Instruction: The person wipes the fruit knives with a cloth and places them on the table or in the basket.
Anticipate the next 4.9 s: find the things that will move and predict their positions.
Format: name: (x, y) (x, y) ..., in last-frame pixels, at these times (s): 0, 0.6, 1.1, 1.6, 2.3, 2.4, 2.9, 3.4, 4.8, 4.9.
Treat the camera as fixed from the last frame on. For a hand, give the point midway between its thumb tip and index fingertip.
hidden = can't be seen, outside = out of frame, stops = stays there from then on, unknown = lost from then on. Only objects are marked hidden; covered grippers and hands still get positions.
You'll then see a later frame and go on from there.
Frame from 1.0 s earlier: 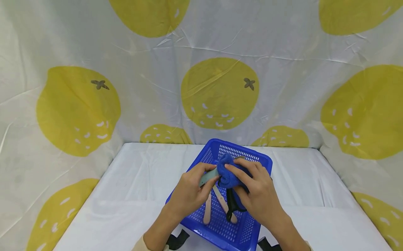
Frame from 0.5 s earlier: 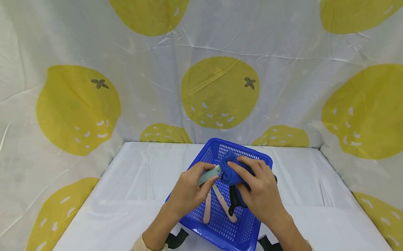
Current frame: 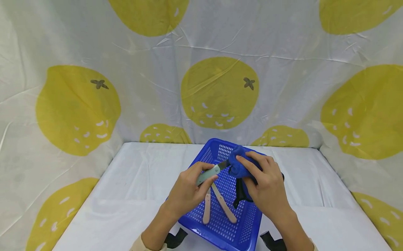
blue cloth with black trim: (243, 169) (258, 162) (239, 174) (233, 178) (240, 172) (241, 171) (261, 161) (252, 167) (236, 174) (237, 174)
right hand: (236, 167) (255, 157) (233, 172) (224, 176) (233, 170) (236, 169) (255, 157) (247, 163) (230, 172) (231, 171)

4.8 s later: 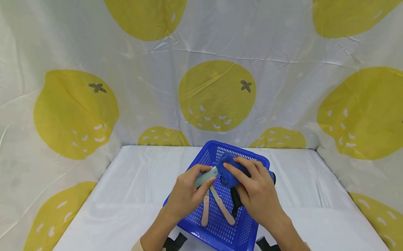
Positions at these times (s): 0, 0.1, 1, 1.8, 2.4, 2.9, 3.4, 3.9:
fruit knife with light blue handle: (212, 172) (212, 172) (214, 170) (202, 166) (202, 196) (202, 201) stops
blue cloth with black trim: (234, 176) (234, 175) (258, 163) (257, 164) (256, 166) (256, 166) (277, 174) (299, 202)
left hand: (209, 176) (209, 176) (206, 175) (196, 169) (196, 178) (190, 173) (173, 166) (165, 166)
right hand: (227, 174) (229, 172) (252, 159) (253, 159) (251, 160) (251, 161) (270, 164) (285, 183)

